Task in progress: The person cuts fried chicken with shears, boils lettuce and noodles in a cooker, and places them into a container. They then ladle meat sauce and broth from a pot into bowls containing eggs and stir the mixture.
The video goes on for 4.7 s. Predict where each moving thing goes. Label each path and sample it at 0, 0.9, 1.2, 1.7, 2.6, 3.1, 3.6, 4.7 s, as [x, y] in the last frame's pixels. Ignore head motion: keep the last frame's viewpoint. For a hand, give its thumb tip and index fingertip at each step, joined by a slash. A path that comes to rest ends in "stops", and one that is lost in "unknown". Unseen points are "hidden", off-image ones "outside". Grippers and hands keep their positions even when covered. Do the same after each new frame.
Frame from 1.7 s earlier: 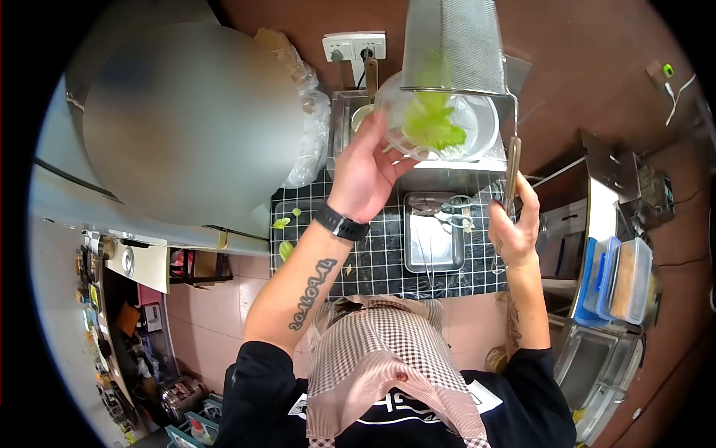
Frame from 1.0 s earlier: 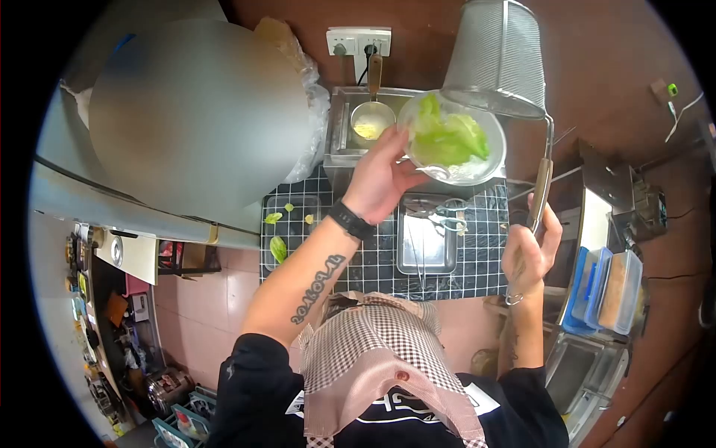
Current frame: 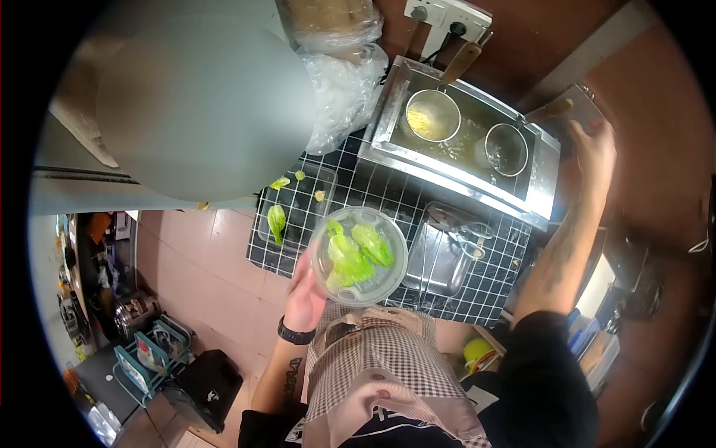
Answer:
clear round plastic container: [359, 255] [317, 272] [312, 279] [311, 284] [319, 283] [320, 282] [376, 238] [467, 192]
perforated steel noodle basket: [433, 115] [429, 123] [427, 122] [447, 123] [567, 99] [460, 142] [473, 148] [554, 62]
boiled lettuce leaves: [357, 253] [317, 271] [311, 277] [310, 281] [317, 280] [317, 280] [375, 234] hidden
boiled yellow noodles: [420, 122] [429, 130] [427, 129] [446, 125] [558, 124] [468, 124] [466, 133] [466, 167]
left hand: [313, 267]/[318, 240] [274, 284]/[284, 257] [269, 290]/[279, 264] [268, 293]/[277, 267] [275, 288]/[286, 261] [277, 287]/[286, 261] [330, 235]/[342, 210] [380, 165]/[420, 150]
right hand: [567, 119]/[574, 122] [472, 127]/[473, 131] [458, 123]/[464, 128] [494, 142]/[495, 143] [536, 250]/[534, 231] [488, 206]/[483, 200] [494, 205]/[489, 201] [510, 277]/[519, 286]

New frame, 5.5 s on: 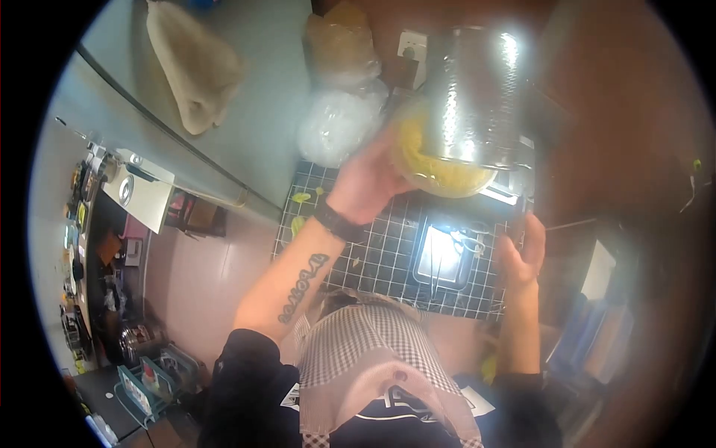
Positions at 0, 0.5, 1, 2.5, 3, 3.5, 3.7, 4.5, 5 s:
clear round plastic container: [443, 155] [350, 188] [265, 262] [171, 291] [98, 295] [75, 317] [75, 324] [76, 343] [76, 344]
perforated steel noodle basket: [479, 99] [453, 113] [427, 130] hidden hidden hidden hidden hidden hidden
boiled lettuce leaves: hidden [335, 149] [243, 235] [157, 278] [92, 292] [73, 323] [74, 329] [76, 350] [77, 350]
boiled yellow noodles: [439, 166] [349, 188] [265, 262] [171, 292] [98, 296] [75, 317] [75, 324] [76, 343] [76, 344]
left hand: [389, 132]/[414, 124] [295, 186]/[320, 173] [223, 274]/[241, 255] [156, 310]/[161, 293] [97, 313]/[97, 300] [75, 332]/[77, 324] unknown
right hand: [496, 239]/[503, 225] [497, 105]/[497, 99] [444, 95]/[441, 89] [310, 253]/[312, 251] [153, 254]/[155, 255] [68, 279]/[68, 279] [59, 298]/[59, 295] [58, 318]/[59, 319] [59, 317]/[60, 317]

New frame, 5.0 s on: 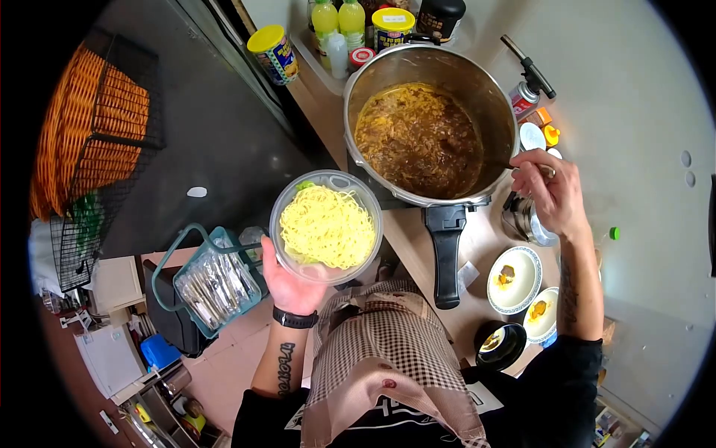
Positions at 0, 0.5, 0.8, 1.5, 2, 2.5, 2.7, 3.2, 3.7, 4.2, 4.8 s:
clear round plastic container: [327, 226] [308, 225] [309, 204] [391, 127] [386, 134] [415, 201] [477, 261] [488, 440] outside stops
boiled lettuce leaves: [305, 186] [281, 181] [275, 153] [360, 71] [351, 69] [396, 119] [506, 186] [511, 431] hidden hidden hidden
boiled yellow noodles: [327, 227] [309, 226] [310, 204] [388, 130] [385, 136] [415, 199] [479, 260] [488, 439] outside stops
large steel ladle: [499, 167] [464, 142] [471, 137] [530, 96] [546, 55] [511, 154] hidden hidden hidden hidden hidden
left hand: [261, 238]/[304, 211] [234, 246]/[281, 208] [219, 229]/[279, 182] [287, 125]/[379, 92] [287, 133]/[366, 92] [309, 195]/[408, 155] [415, 250]/[481, 215] [497, 427]/[503, 420] [473, 447]/[472, 444] [490, 447]/[498, 439] outside
right hand: [523, 164]/[514, 162] [548, 137]/[532, 138] [570, 137]/[555, 136] [703, 142]/[683, 122] [691, 250]/[686, 232] [540, 186]/[544, 168] [568, 313]/[548, 279] outside outside outside [487, 439]/[486, 436]

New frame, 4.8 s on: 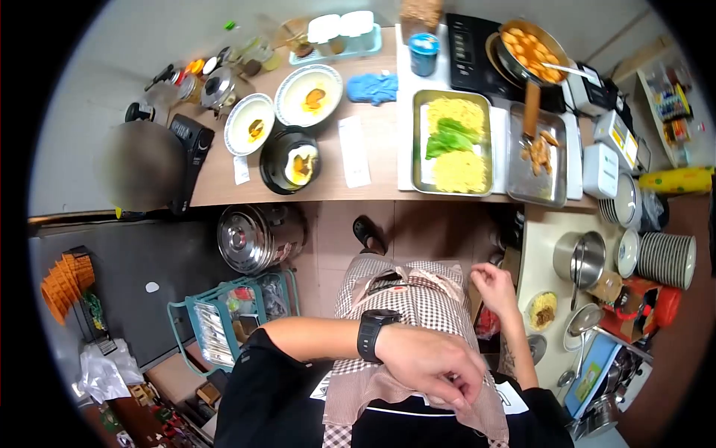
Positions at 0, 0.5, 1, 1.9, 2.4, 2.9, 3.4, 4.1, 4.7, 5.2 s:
black bowl: [291, 161] [291, 161] [291, 161] [210, 176] [209, 176] [209, 176] [209, 176] hidden hidden hidden
white bowl with blue patterned rim: [309, 95] [309, 95] [309, 95] [309, 95] [303, 95] [334, 94] [475, 60] [494, 65] stops
small steel ladle: [563, 69] [563, 69] [563, 69] [563, 69] [563, 69] [560, 71] [566, 58] [568, 62] [535, 68] [565, 58]
left hand: [459, 407]/[463, 401] [303, 303]/[307, 299] [253, 172]/[254, 172] [218, 216]/[233, 212] [298, 122]/[298, 121] [322, 138]/[316, 126] [450, 90]/[438, 75] [473, 90]/[460, 75] stops
right hand: [474, 273]/[476, 270] [409, 181]/[412, 179] [366, 136]/[366, 136] [216, 171]/[222, 175] [441, 120]/[445, 114] [588, 67]/[584, 72] [580, 66]/[575, 63] [598, 67]/[589, 68] [569, 77]/[558, 73] [587, 72]/[579, 69]

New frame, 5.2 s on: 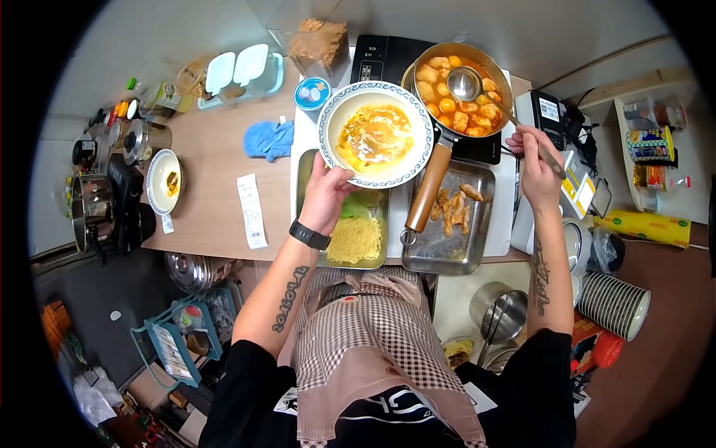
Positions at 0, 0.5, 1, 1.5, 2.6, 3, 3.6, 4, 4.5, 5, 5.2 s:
small steel ladle: [500, 110] [517, 116] [489, 114] [454, 133] [501, 111] [459, 116] [503, 107] [504, 112] [504, 104] [509, 101] [508, 109]
right hand: [528, 135]/[517, 129] [546, 123]/[533, 123] [551, 124]/[534, 126] [494, 175]/[487, 168] [552, 121]/[538, 123] [513, 136]/[496, 134] [535, 126]/[523, 124] [541, 119]/[528, 120] [532, 120]/[522, 119] stops

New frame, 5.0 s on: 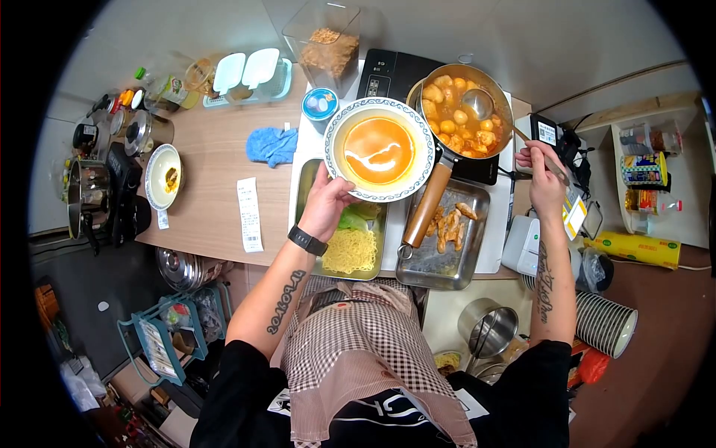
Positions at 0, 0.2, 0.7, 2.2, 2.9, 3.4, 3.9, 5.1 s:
small steel ladle: [510, 127] [508, 133] [510, 132] [487, 137] [495, 131] [500, 133] [491, 135] [498, 138]
right hand: [535, 148]/[526, 144] [532, 145]/[522, 144] [542, 153]/[531, 150] [539, 149]/[525, 151] [532, 154]/[520, 151] [532, 138]/[522, 140] [520, 144]/[509, 145] [534, 146]/[523, 147]

